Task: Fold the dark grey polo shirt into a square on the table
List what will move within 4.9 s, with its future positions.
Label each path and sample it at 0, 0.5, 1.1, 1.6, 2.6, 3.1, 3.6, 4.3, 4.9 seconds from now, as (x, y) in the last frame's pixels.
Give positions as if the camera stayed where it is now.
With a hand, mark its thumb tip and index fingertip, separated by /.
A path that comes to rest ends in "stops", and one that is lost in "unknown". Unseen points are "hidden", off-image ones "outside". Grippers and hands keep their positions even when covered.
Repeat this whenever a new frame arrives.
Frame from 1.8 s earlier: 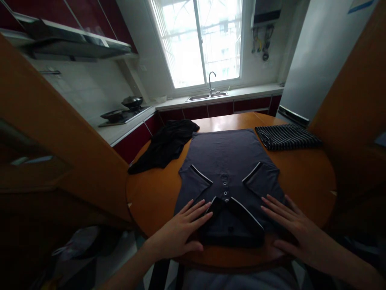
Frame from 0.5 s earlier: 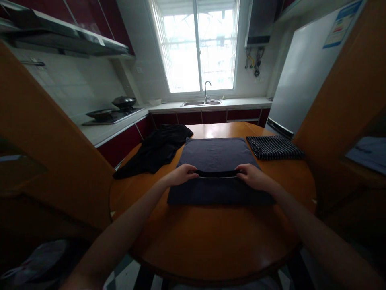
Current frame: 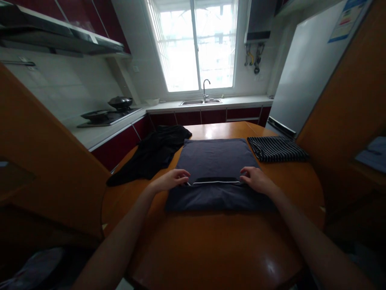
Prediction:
dark grey polo shirt: (217, 173) (217, 174) (220, 191) (220, 191) (220, 185) stops
left hand: (190, 178)/(191, 177) (194, 190)/(195, 184) (162, 262)/(167, 255) (186, 271)/(202, 235) (196, 222)/(200, 217) (200, 226)/(207, 211) (179, 240)/(178, 240) (188, 229)/(197, 211) (211, 246)/(219, 217)
right hand: (240, 177)/(239, 175) (239, 186)/(236, 180) (276, 264)/(266, 256) (283, 260)/(269, 231) (247, 222)/(242, 220) (246, 216)/(247, 210) (267, 237)/(264, 234) (258, 227)/(252, 212) (248, 247)/(243, 213)

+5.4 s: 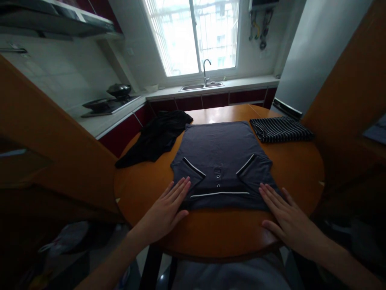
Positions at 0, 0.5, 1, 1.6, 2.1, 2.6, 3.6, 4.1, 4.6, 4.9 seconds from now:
dark grey polo shirt: (221, 164) (222, 167) (223, 167) (218, 162) (220, 164) (220, 165) (222, 179) (223, 164) (220, 157) (219, 158)
left hand: (188, 208)/(192, 185) (215, 224)/(220, 194) (186, 220)/(189, 193) (181, 218)/(185, 195) (173, 213)/(187, 205) (165, 212)/(182, 207) (156, 227)/(170, 225) (174, 169)/(176, 169) (187, 151)/(186, 156) (186, 152)/(185, 155)
right hand: (263, 219)/(261, 191) (230, 214)/(221, 192) (230, 215)/(223, 191) (250, 218)/(246, 192) (283, 213)/(260, 201) (291, 210)/(270, 204) (311, 227)/(291, 219) (275, 162)/(271, 166) (249, 147)/(252, 151) (251, 145)/(252, 148)

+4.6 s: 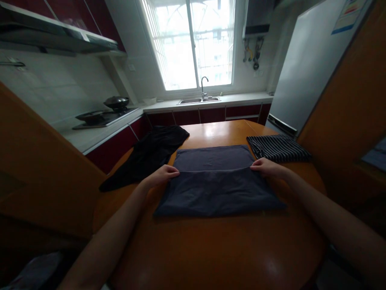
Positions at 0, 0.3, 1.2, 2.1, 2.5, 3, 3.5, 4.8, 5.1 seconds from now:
left hand: (181, 173)/(180, 177) (180, 174)/(179, 175) (208, 185)/(209, 172) (177, 177)/(175, 170) (175, 173)/(176, 173) (176, 172)/(177, 171) (207, 198)/(208, 181) (191, 183)/(186, 171) (205, 196)/(207, 180)
right hand: (248, 169)/(251, 172) (249, 166)/(251, 168) (229, 172)/(228, 163) (252, 176)/(258, 167) (244, 181)/(241, 171) (241, 183)/(242, 174) (242, 184)/(242, 174) (253, 179)/(255, 171) (235, 188)/(231, 174)

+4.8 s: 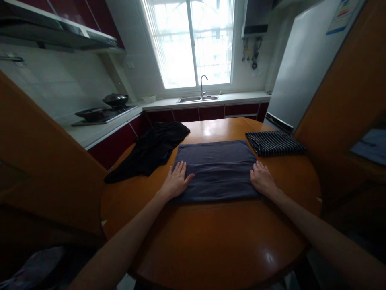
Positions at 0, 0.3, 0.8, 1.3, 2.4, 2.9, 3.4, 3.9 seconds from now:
left hand: (193, 174)/(188, 164) (206, 186)/(208, 172) (205, 183)/(207, 172) (216, 199)/(220, 183) (207, 187)/(209, 175) (206, 186)/(207, 174) unknown
right hand: (252, 170)/(254, 164) (235, 178)/(231, 166) (256, 163)/(255, 158) (235, 185)/(231, 172) (239, 178)/(232, 167) (244, 173)/(246, 164) (255, 172)/(254, 159) (242, 174)/(243, 166)

